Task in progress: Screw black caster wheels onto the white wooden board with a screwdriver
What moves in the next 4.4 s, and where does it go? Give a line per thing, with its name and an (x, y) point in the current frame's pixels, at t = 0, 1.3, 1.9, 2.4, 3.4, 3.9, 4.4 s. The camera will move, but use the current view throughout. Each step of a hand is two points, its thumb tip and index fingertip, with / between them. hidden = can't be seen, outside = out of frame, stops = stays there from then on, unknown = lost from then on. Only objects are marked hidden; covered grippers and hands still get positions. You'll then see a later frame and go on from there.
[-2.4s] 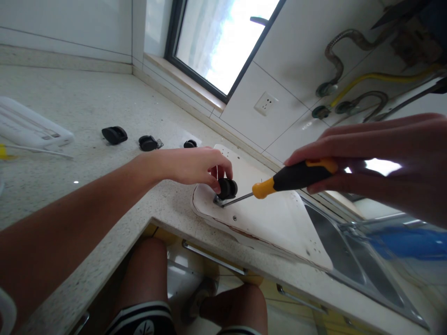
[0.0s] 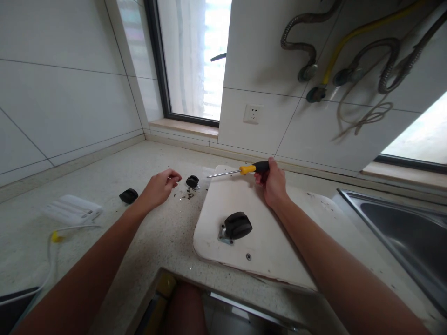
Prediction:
yellow and black screwdriver: (244, 170) (229, 163) (226, 161) (255, 141) (264, 197) (257, 199) (243, 207)
black caster wheel: (237, 226) (237, 226) (237, 226) (237, 226) (216, 226) stops
small dark screw: hidden (185, 162) (182, 160) (213, 136) (224, 238) (222, 238) hidden
left hand: (184, 175)/(181, 179) (186, 160)/(184, 158) (184, 159)/(182, 157) (226, 204)/(234, 195) (214, 246)/(218, 225) stops
right hand: (268, 155)/(259, 164) (254, 154)/(246, 160) (251, 155)/(244, 158) (280, 135)/(268, 140) (292, 155)/(282, 164) (281, 158)/(277, 166) (230, 192)/(261, 185)

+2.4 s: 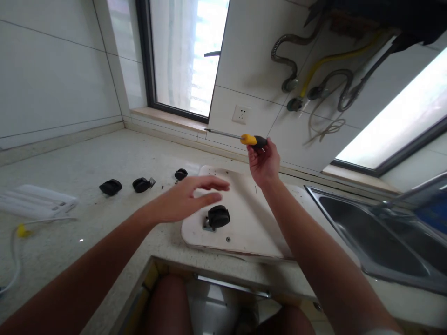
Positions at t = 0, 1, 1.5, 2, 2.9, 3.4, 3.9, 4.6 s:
yellow and black screwdriver: (245, 139) (254, 185) (250, 186) (242, 190) (242, 189) (239, 191) (239, 190) (237, 187)
black caster wheel: (218, 218) (207, 214) stops
small dark screw: (207, 130) (219, 220) (219, 219) hidden hidden hidden hidden hidden
left hand: (221, 191)/(227, 185) (210, 228)/(211, 211) (209, 228)/(212, 211) (210, 227)/(212, 210) (211, 229)/(212, 209) (211, 229)/(211, 208) (210, 230)/(209, 210) (211, 230)/(207, 210)
right hand: (266, 135)/(256, 139) (280, 151)/(269, 159) (273, 152)/(266, 160) (232, 178)/(257, 173) (231, 190)/(248, 166) (227, 189)/(245, 166) (229, 174)/(254, 165) (232, 181)/(248, 167)

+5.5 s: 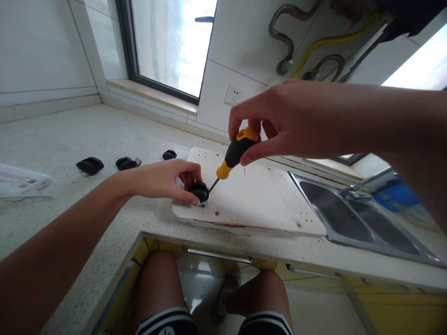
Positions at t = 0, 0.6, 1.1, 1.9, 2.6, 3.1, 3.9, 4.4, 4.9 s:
yellow and black screwdriver: (228, 164) (230, 165) (231, 166) (235, 130) (228, 141) (226, 158) (224, 159) (235, 160) (237, 157)
left hand: (200, 205)/(197, 189) (202, 204)/(198, 189) (201, 204)/(198, 190) (195, 201)/(202, 190) (195, 195)/(203, 186) (193, 195)/(200, 188) (193, 196)/(199, 188) (196, 198)/(201, 188) (196, 206)/(198, 193)
right hand: (227, 159)/(239, 146) (226, 158)/(239, 149) (226, 160)/(263, 150) (239, 95)/(255, 116) (252, 130)/(243, 143) (237, 127)/(236, 149) (232, 131)/(239, 149) (252, 125)/(245, 140) (257, 130)/(241, 122)

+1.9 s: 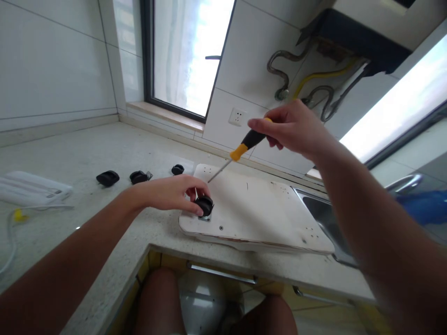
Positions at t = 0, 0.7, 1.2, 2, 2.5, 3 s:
yellow and black screwdriver: (240, 151) (233, 158) (231, 173) (229, 174) (240, 176) (243, 174)
right hand: (244, 124)/(258, 139) (255, 148)/(246, 159) (241, 146)/(240, 165) (237, 149)/(243, 165) (255, 146)/(249, 159) (260, 152)/(246, 145)

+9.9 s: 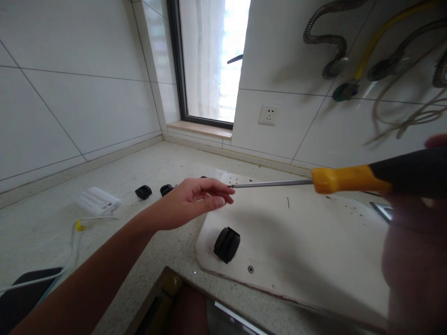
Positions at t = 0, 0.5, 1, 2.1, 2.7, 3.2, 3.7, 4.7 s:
yellow and black screwdriver: hidden hidden (306, 197) (200, 201) (206, 208) (219, 203) (233, 201) (226, 200)
black caster wheel: (227, 245) (231, 248) (237, 238) (236, 241) stops
small dark screw: (232, 186) (222, 206) (207, 236) hidden hidden hidden hidden hidden
left hand: (227, 202)/(238, 196) (237, 232)/(249, 237) (229, 222)/(240, 229) (221, 220)/(231, 231) (215, 225)/(233, 231) (229, 262)/(240, 237) (231, 264)/(237, 235) (231, 263)/(237, 235)

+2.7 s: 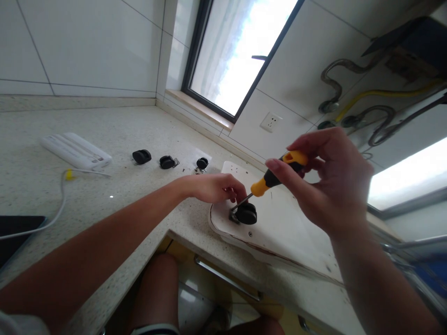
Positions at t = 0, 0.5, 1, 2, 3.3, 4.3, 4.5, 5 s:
left hand: (228, 200)/(243, 206) (242, 227)/(248, 211) (243, 228)/(246, 210) (242, 228)/(245, 210) (233, 227)/(248, 215) (227, 204)/(240, 212) (229, 204)/(240, 212) (233, 205)/(242, 212)
right hand: (266, 163)/(287, 154) (259, 172)/(281, 165) (262, 182)/(276, 164) (262, 174)/(291, 167) (265, 169)/(291, 171) (262, 167)/(289, 171) (264, 177)/(278, 170) (265, 180)/(289, 173)

